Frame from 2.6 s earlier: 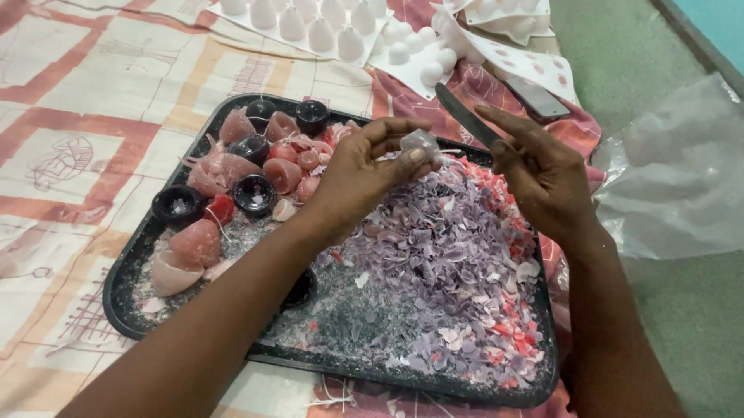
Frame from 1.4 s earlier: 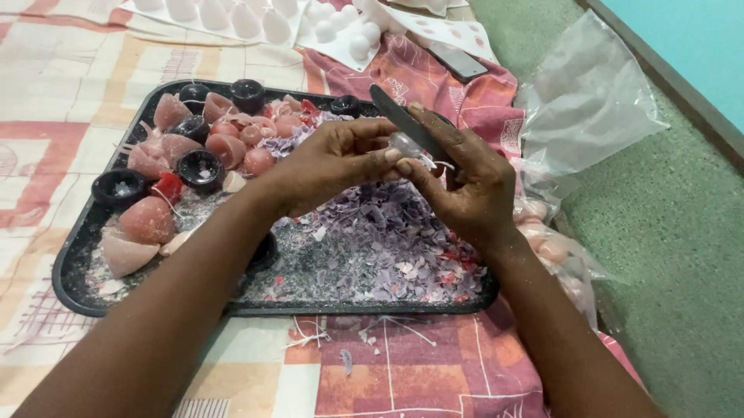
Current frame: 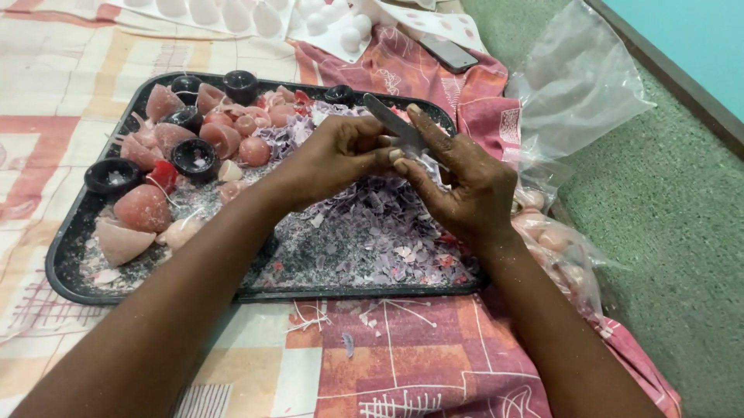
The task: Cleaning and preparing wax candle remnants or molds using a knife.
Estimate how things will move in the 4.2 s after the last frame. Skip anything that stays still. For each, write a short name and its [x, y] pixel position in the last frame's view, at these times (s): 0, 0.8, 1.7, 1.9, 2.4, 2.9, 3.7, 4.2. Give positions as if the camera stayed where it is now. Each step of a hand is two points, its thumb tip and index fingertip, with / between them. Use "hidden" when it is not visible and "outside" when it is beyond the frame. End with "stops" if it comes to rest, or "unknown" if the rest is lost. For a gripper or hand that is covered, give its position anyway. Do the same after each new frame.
dark-bladed knife: [409, 134] [418, 132] [430, 123] [415, 127] [396, 137] [411, 123] [432, 128] [411, 134]
small grey-lilac wax candle: [407, 151] [409, 151] [413, 148] [414, 150] [418, 162] [415, 151] [405, 137] [414, 154]
left hand: [394, 155]/[407, 146] [399, 158]/[414, 139] [401, 155]/[416, 129] [400, 161]/[411, 142] [400, 159]/[410, 149] [402, 155]/[415, 135] [394, 140]/[404, 119] [404, 154]/[420, 149]
right hand: [398, 166]/[417, 110] [402, 170]/[426, 110] [400, 172]/[444, 97] [402, 169]/[423, 110] [400, 170]/[405, 129] [400, 171]/[420, 107] [399, 170]/[442, 97] [403, 173]/[421, 113]

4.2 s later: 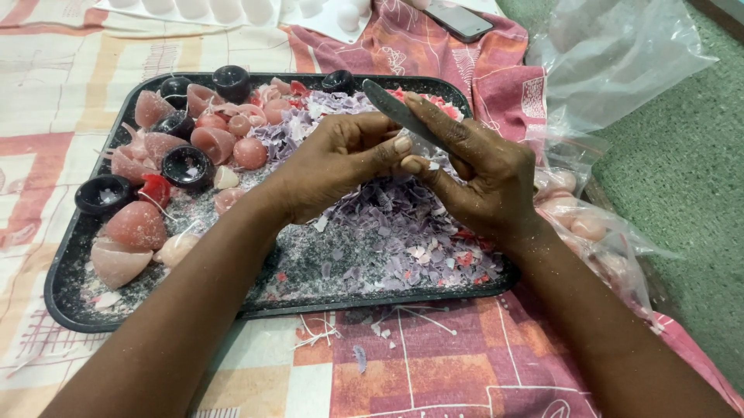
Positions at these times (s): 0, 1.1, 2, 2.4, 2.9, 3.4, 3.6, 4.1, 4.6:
dark-bladed knife: [413, 122] [407, 116] [416, 113] [414, 109] [457, 95] [378, 274] [373, 307] [389, 323] [363, 137]
small grey-lilac wax candle: [418, 145] [425, 149] [425, 142] [425, 140] [414, 129] [329, 59] [312, 36] [295, 31] [311, 54]
left hand: [406, 146]/[425, 138] [407, 136]/[426, 156] [409, 144]/[433, 138] [408, 148]/[431, 130] [405, 147]/[418, 103] [328, 68]/[328, 31] [311, 47]/[312, 6] [295, 43]/[297, 9] [291, 36]/[317, 31]
right hand: [406, 167]/[423, 98] [408, 165]/[416, 95] [405, 172]/[425, 89] [408, 171]/[423, 89] [435, 138]/[456, 78] [388, 290]/[400, 268] [386, 326]/[404, 297] [405, 339]/[408, 319] [389, 130]/[381, 135]

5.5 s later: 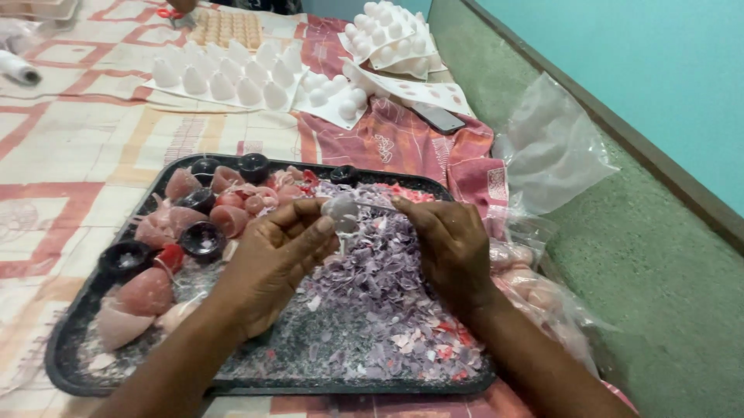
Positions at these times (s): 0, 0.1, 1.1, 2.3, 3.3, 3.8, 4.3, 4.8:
dark-bladed knife: [381, 203] [393, 215] [373, 237] [359, 248] [365, 241] [354, 260] [372, 244] [360, 253]
small grey-lilac wax candle: [341, 212] [346, 222] [387, 258] [382, 270] [373, 264] [376, 278] [371, 267] [375, 273]
left hand: [326, 224]/[335, 213] [332, 229]/[339, 213] [372, 260]/[380, 248] [370, 277]/[380, 262] [362, 277]/[372, 247] [370, 283]/[387, 258] [361, 288]/[375, 255] [363, 277]/[381, 271]
right hand: [419, 220]/[402, 196] [419, 223]/[406, 207] [384, 274]/[391, 227] [378, 299]/[377, 238] [370, 303]/[383, 233] [378, 305]/[372, 247] [374, 303]/[389, 230] [378, 293]/[378, 239]

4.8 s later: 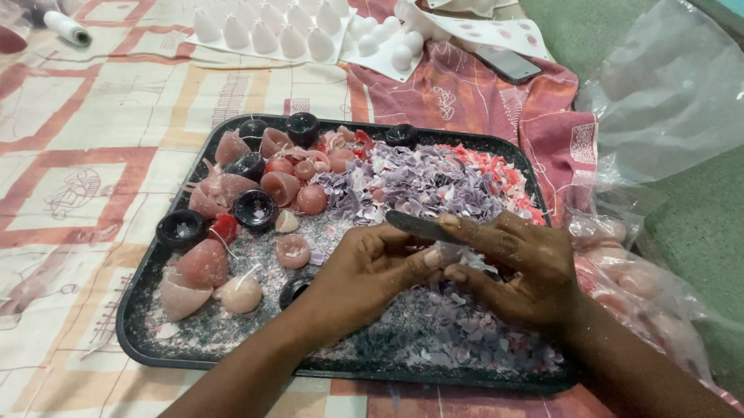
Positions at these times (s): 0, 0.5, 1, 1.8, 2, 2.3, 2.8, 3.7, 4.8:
dark-bladed knife: [430, 230] [429, 227] [423, 228] [416, 249] [429, 220] [404, 268] [428, 225] [433, 239] [422, 235]
small grey-lilac wax candle: [448, 253] [444, 248] [450, 255] [448, 242] [445, 250] [447, 245] [443, 256] [440, 251] [433, 244]
left hand: [436, 259]/[453, 250] [428, 254]/[446, 229] [431, 262]/[451, 256] [433, 258]/[459, 227] [430, 252]/[453, 240] [437, 260]/[458, 239] [433, 254]/[450, 250] [421, 246]/[449, 224] [423, 243]/[441, 224]
right hand: [449, 275]/[453, 215] [444, 286]/[455, 215] [450, 286]/[450, 217] [443, 278]/[430, 252] [438, 281]/[456, 206] [438, 281]/[432, 245] [439, 281]/[452, 211] [438, 287]/[447, 239] [437, 277]/[448, 213]

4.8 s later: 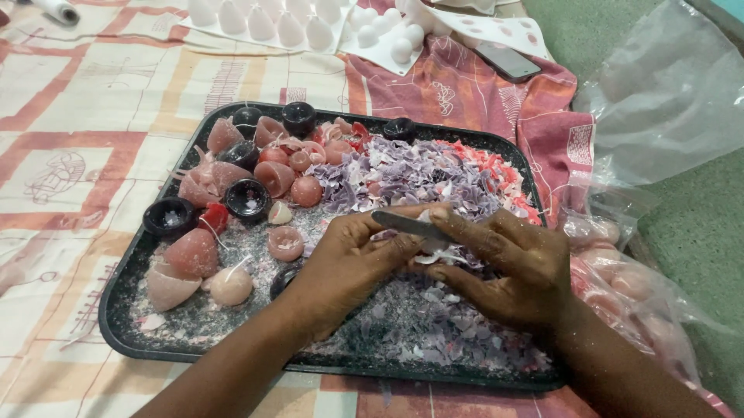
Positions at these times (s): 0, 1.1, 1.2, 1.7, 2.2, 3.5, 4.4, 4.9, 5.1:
dark-bladed knife: [421, 229] [458, 203] [447, 205] [406, 265] [440, 223] [450, 207] [433, 210] [450, 219] [444, 222]
small grey-lilac wax candle: [431, 238] [421, 219] [423, 220] [429, 229] [390, 193] [411, 208] [437, 230] [441, 236] [442, 238]
left hand: [422, 237]/[440, 218] [409, 226]/[420, 200] [408, 228]/[418, 205] [423, 240]/[432, 202] [399, 225]/[401, 169] [410, 238]/[401, 212] [421, 238]/[433, 221] [427, 243]/[442, 225] [422, 244]/[437, 231]
right hand: [434, 272]/[447, 208] [462, 230]/[475, 182] [462, 229]/[471, 181] [442, 268]/[429, 250] [456, 239]/[451, 204] [473, 224]/[472, 185] [431, 265]/[451, 186] [432, 261]/[497, 235] [429, 263]/[496, 241]

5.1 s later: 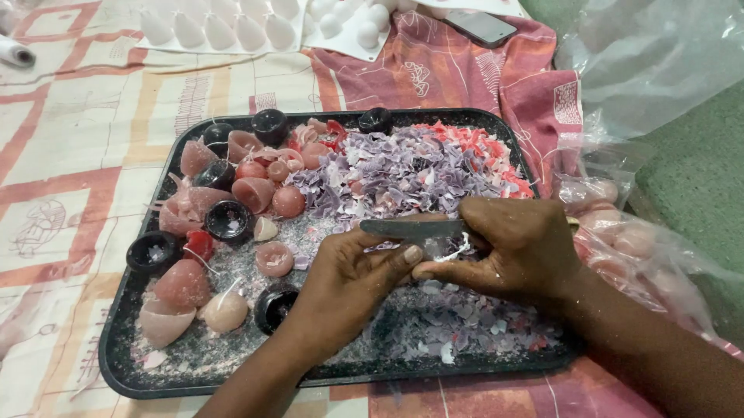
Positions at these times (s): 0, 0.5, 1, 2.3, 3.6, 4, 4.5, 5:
dark-bladed knife: [432, 229] [435, 237] [429, 240] [434, 233] [435, 241] [432, 245] [420, 273] [450, 231]
small grey-lilac wax candle: [432, 245] [435, 252] [433, 254] [433, 251] [438, 262] [434, 261] [432, 249] [412, 226]
left hand: [413, 256]/[427, 238] [422, 256]/[438, 228] [417, 254]/[436, 231] [413, 258]/[425, 240] [418, 257]/[426, 250] [418, 256]/[430, 245] [416, 248]/[429, 241] [397, 236]/[406, 215]
right hand: [423, 273]/[488, 240] [420, 283]/[483, 242] [424, 280]/[483, 248] [423, 281]/[478, 246] [421, 285]/[487, 248] [421, 284]/[485, 254] [419, 289]/[465, 257] [467, 244]/[483, 239]

